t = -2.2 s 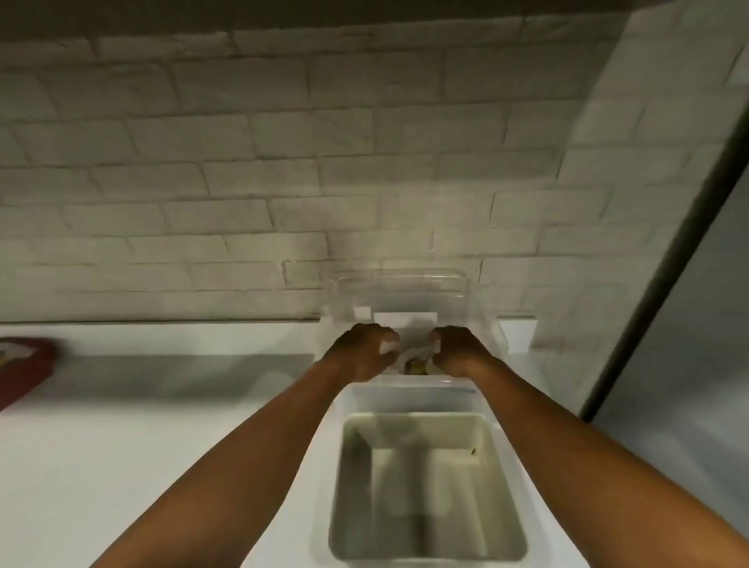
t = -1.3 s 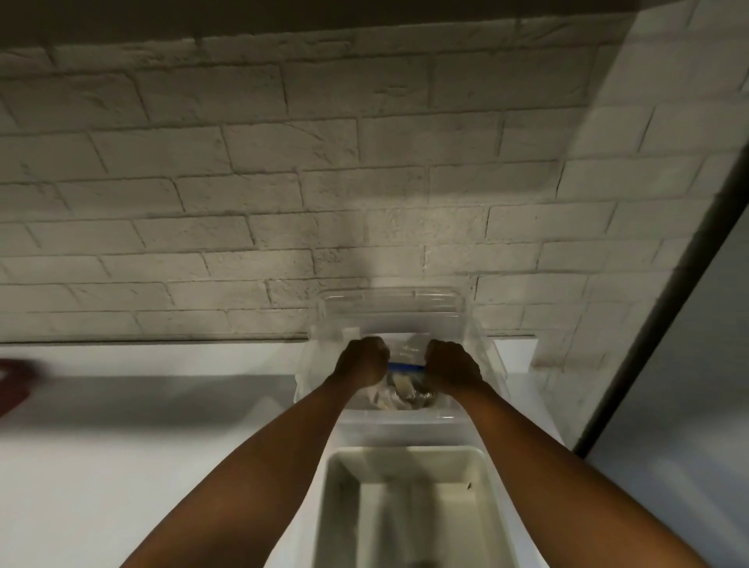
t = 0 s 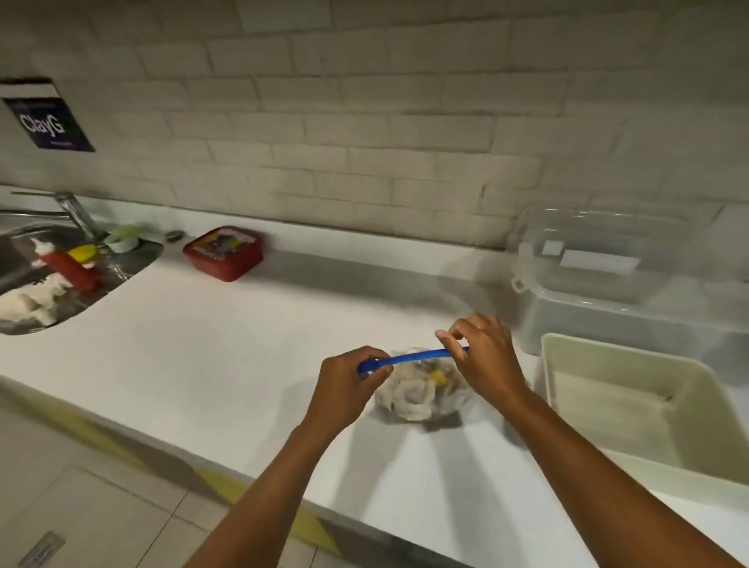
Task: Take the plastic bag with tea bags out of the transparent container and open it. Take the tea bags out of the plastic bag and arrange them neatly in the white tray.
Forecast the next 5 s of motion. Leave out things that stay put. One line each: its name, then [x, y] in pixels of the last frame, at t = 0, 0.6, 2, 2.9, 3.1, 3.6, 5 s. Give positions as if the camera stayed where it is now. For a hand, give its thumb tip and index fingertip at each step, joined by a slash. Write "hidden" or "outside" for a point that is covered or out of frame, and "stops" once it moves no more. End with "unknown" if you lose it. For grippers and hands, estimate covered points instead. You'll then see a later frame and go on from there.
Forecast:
clear zip bag with blue seal: [419, 386] [429, 387] [413, 407] [421, 428] [422, 412] [409, 402] [418, 411]
left hand: [390, 366]/[390, 362] [387, 400]/[395, 390] [345, 416]/[348, 412] [418, 376]/[418, 381] [379, 359]/[384, 362] [381, 398]/[403, 381] [398, 424]/[408, 385]
right hand: [443, 332]/[452, 347] [400, 412]/[391, 386] [480, 394]/[473, 384] [429, 365]/[435, 357] [463, 352]/[465, 347] [438, 395]/[420, 376] [429, 392]/[429, 393]

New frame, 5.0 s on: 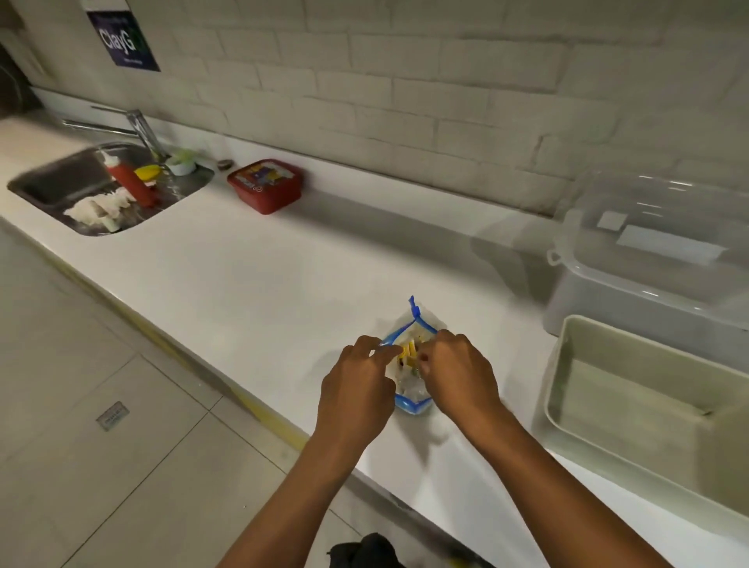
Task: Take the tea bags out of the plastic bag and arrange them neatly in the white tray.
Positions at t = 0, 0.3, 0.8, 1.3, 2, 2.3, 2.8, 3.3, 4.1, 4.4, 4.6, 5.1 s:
tea bag with green tag: hidden hidden hidden hidden [531, 352] [626, 361] [582, 362] [582, 365] [576, 356] [579, 351] stops
tea bag with yellow tag: [408, 353] [414, 348] [412, 353] [403, 349] [497, 327] [582, 350] [573, 352] [568, 359] [575, 362] [574, 361] [576, 364] [570, 367]
left hand: [380, 372]/[399, 337] [413, 357]/[413, 335] [412, 345]/[411, 345] [407, 344]/[408, 342] [496, 327]/[493, 323] [577, 343]/[580, 342] [565, 346]/[572, 348] [562, 352]/[567, 353] [568, 355]/[573, 356] [566, 355]/[573, 356] [568, 356]/[573, 358] [563, 361]/[564, 360]
right hand: [420, 348]/[423, 349] [420, 353]/[419, 358] [449, 355]/[431, 357] [430, 354]/[430, 362] [540, 341]/[539, 344] [639, 350]/[638, 354] [580, 353]/[576, 353] [594, 366]/[603, 370] [580, 352]/[581, 358] [582, 347]/[578, 357] [581, 351]/[573, 356] [593, 354]/[586, 363]

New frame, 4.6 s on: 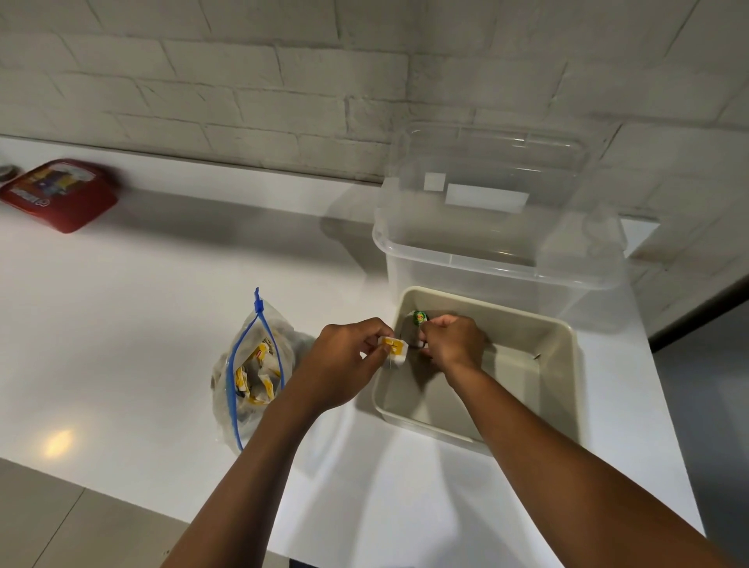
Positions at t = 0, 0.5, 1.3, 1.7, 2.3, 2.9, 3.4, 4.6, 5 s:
clear zip bag with blue seal: [254, 375] [254, 375] [254, 375] [254, 375] [254, 375] [254, 375] [254, 375] [238, 372] [231, 377]
tea bag with yellow tag: [396, 349] [392, 353] [438, 338] [436, 336] [431, 335] [428, 335] hidden [427, 334] [427, 334]
left hand: [388, 343]/[392, 343] [384, 349]/[387, 347] [405, 324]/[406, 307] [384, 335]/[388, 322] [383, 337]/[387, 327] [382, 336]/[385, 326] [361, 336]/[364, 327] [193, 415]/[216, 383] [158, 401]/[190, 379]
right hand: [420, 323]/[416, 329] [429, 325]/[423, 335] [447, 341]/[445, 344] [442, 337]/[440, 344] [440, 332]/[441, 342] [436, 332]/[441, 346] [406, 326]/[401, 335] [229, 399]/[228, 389] [218, 386]/[213, 396]

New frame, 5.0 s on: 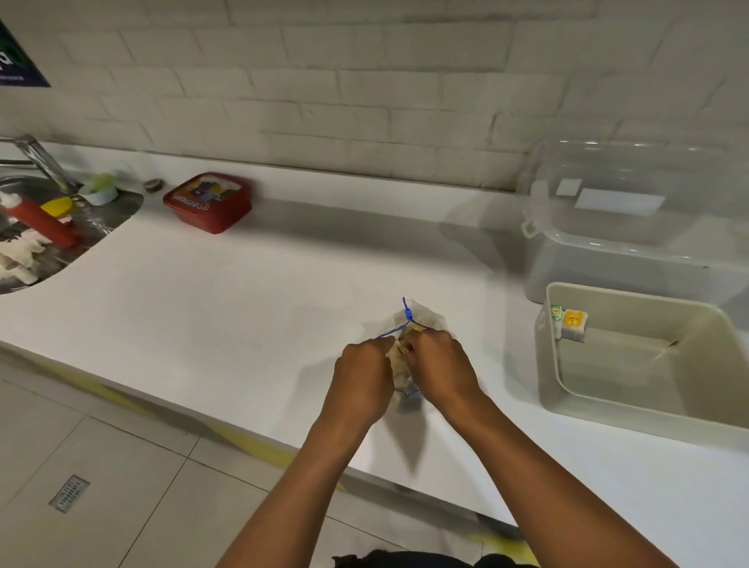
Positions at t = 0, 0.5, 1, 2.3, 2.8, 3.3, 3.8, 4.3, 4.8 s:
tea bag with yellow tag: hidden hidden hidden [609, 314] [603, 339] [600, 328] stops
tea bag with yellow tag: hidden [410, 347] [411, 339] [552, 308] [567, 320] [574, 325] [573, 327] [586, 316] [640, 335]
left hand: [378, 360]/[393, 345] [403, 353]/[409, 331] [403, 339]/[405, 328] [567, 304]/[569, 308] [581, 312]/[583, 316] [588, 320]/[590, 323] [586, 322]/[585, 325] [602, 313]/[600, 312] [640, 319]/[633, 308]
right hand: [416, 353]/[413, 362] [424, 342]/[413, 339] [425, 350]/[411, 330] [636, 305]/[633, 307] [613, 330]/[608, 332] [615, 320]/[619, 331] [611, 312]/[622, 330] [645, 316]/[636, 320] [663, 328]/[665, 330]

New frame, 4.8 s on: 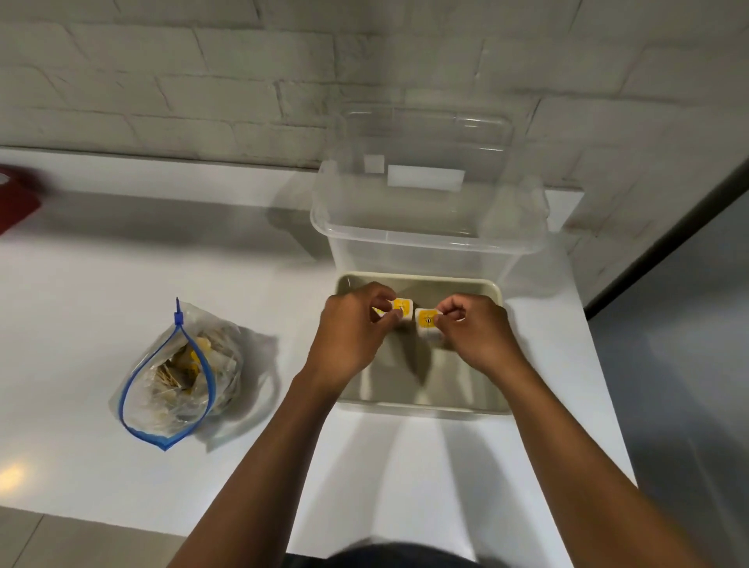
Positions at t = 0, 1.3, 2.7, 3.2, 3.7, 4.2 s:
clear zip bag with blue seal: [181, 375] [181, 375] [181, 375] [181, 375] [181, 358] [175, 365]
left hand: [401, 312]/[397, 301] [349, 330]/[352, 315] [348, 326]/[349, 315] [272, 334]/[272, 320] [143, 410]/[158, 385] [118, 419]/[137, 379]
right hand: [436, 315]/[435, 318] [435, 310]/[436, 310] [438, 317]/[444, 329] [324, 314]/[316, 325] [161, 394]/[147, 405] [164, 382]/[163, 397]

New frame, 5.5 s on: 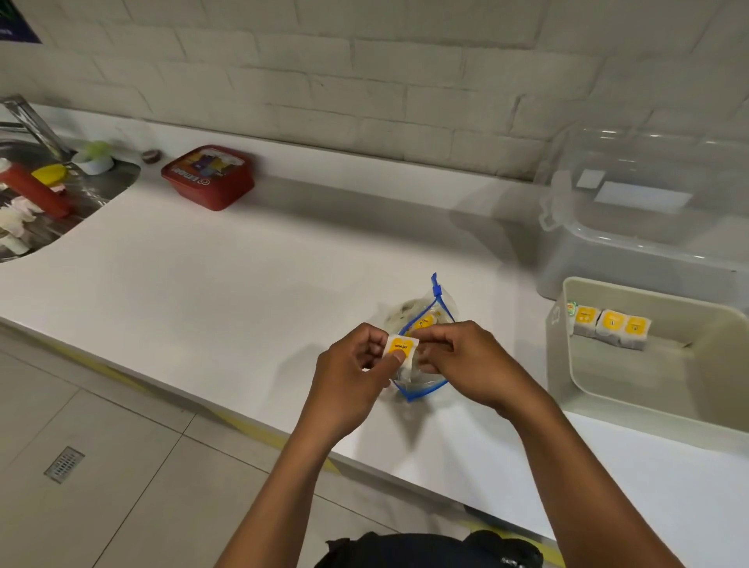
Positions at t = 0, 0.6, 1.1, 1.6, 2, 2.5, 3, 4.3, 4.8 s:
tea bag with yellow tag: [400, 353] [395, 346] [418, 333] [539, 329] [670, 332] [660, 342] [659, 363] [650, 367] [670, 348]
tea bag with yellow tag: hidden hidden hidden [561, 335] [693, 340] [682, 351] [674, 338] [675, 332] [689, 330]
left hand: [400, 351]/[396, 350] [394, 349]/[392, 351] [419, 335]/[417, 337] [542, 323]/[541, 322] [674, 329]/[671, 329] [655, 334]/[647, 336] [655, 354]/[651, 357] [643, 361]/[644, 364] [667, 345]/[662, 350]
right hand: [430, 350]/[409, 349] [414, 342]/[409, 342] [443, 319]/[428, 314] [565, 324]/[555, 310] [707, 325]/[699, 309] [688, 341]/[672, 337] [688, 336]/[670, 332] [690, 364]/[665, 339] [734, 351]/[705, 330]

